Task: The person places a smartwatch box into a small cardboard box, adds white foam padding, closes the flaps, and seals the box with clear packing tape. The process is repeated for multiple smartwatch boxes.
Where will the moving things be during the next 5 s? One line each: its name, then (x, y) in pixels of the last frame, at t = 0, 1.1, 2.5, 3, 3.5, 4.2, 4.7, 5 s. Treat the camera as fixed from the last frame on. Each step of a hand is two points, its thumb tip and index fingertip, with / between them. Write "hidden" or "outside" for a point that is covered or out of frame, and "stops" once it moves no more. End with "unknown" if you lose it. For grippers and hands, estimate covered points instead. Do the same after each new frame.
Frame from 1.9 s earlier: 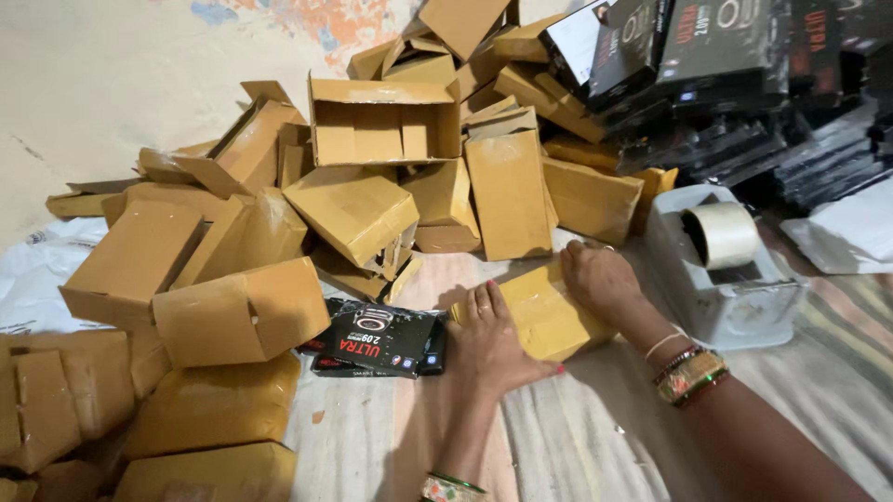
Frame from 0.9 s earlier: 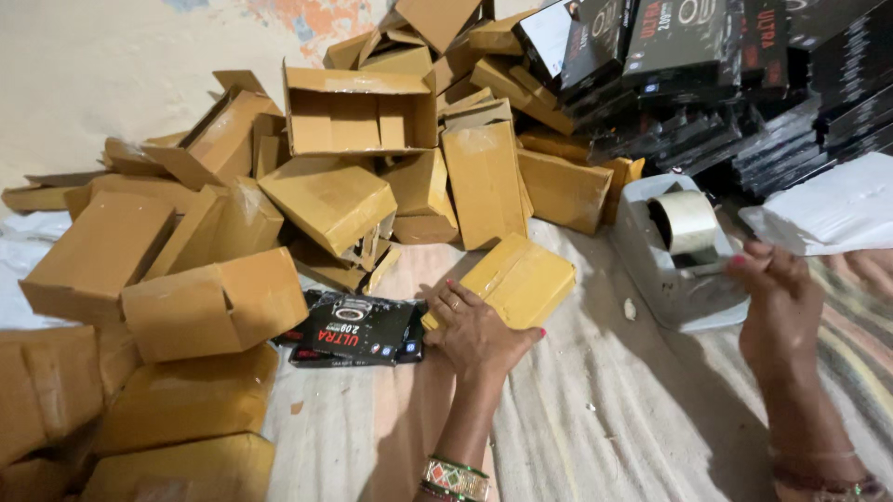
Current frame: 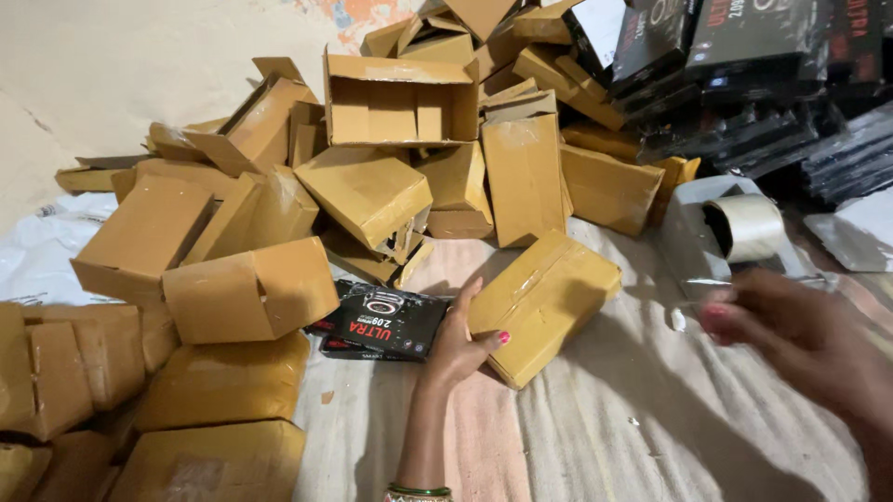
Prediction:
small taped brown cardboard box: (541, 307) (546, 297) (538, 329) (560, 333) (567, 338) stops
left hand: (508, 335)/(479, 277) (498, 345)/(457, 292) (544, 304)/(515, 233) (558, 305)/(536, 255) (561, 300)/(542, 257) (564, 300)/(546, 268) (562, 308)/(546, 276) (560, 289)/(543, 272)
right hand: (701, 315)/(705, 320) (454, 304)/(454, 249) (589, 344)/(593, 350) (799, 280)/(832, 268) (840, 296)/(846, 306) (860, 308)/(864, 310) (570, 303)/(571, 282) (575, 289)/(602, 198)

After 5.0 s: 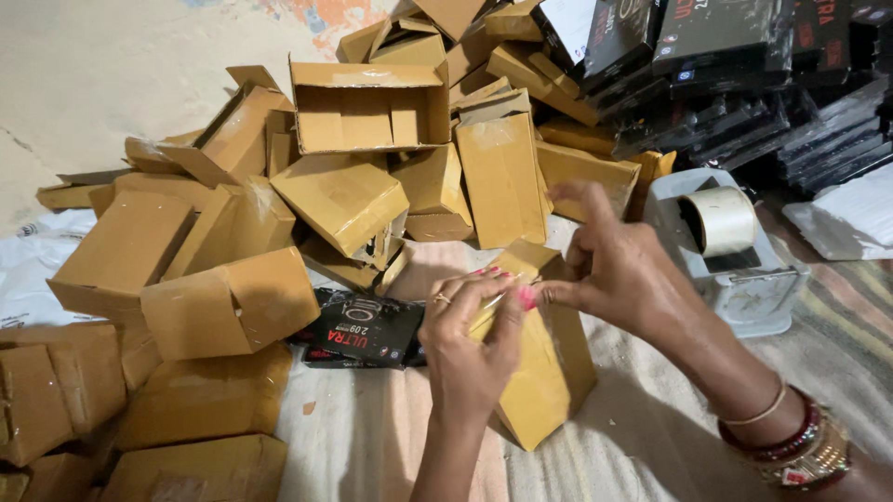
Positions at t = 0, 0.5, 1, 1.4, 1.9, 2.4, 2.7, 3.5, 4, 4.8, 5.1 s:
small taped brown cardboard box: (533, 349) (547, 350) (542, 349) (492, 338) (541, 364) (521, 412) (518, 407) (511, 410) (511, 407) (499, 412) (499, 411)
left hand: (520, 296)/(503, 279) (496, 288)/(488, 260) (518, 313)/(509, 278) (440, 304)/(420, 281) (488, 434)/(488, 432) (509, 388)/(465, 323) (507, 387)/(476, 341) (500, 392)/(477, 349) (496, 381)/(471, 340) (496, 388)/(470, 340) (499, 381)/(471, 336)
right hand: (540, 294)/(564, 200) (525, 316)/(507, 293) (542, 281)/(533, 274) (577, 318)/(570, 290) (588, 321)/(610, 262) (524, 382)/(489, 320) (519, 387)/(497, 341) (761, 248)/(758, 259) (780, 304)/(780, 304) (539, 399)/(508, 368) (503, 382)/(490, 321)

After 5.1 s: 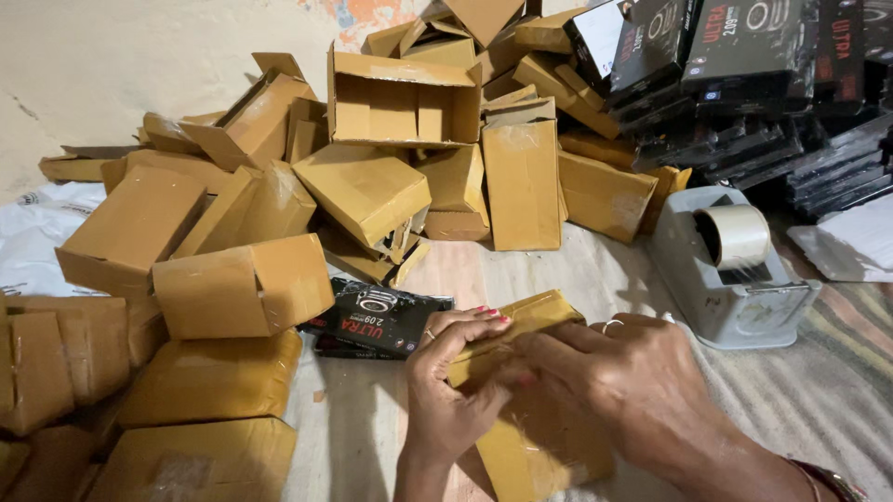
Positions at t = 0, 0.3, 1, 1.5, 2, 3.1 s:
small taped brown cardboard box: (530, 399) (535, 396) (531, 403) (557, 417) (561, 430) (529, 412)
left hand: (531, 370)/(504, 326) (498, 335)/(493, 312) (459, 337)/(469, 313) (461, 380)/(452, 369) (510, 364)/(484, 331) (471, 389)/(439, 358)
right hand: (533, 371)/(523, 311) (544, 358)/(589, 232) (551, 335)/(547, 303) (551, 347)/(549, 327) (554, 400)/(559, 339) (590, 385)/(602, 350)

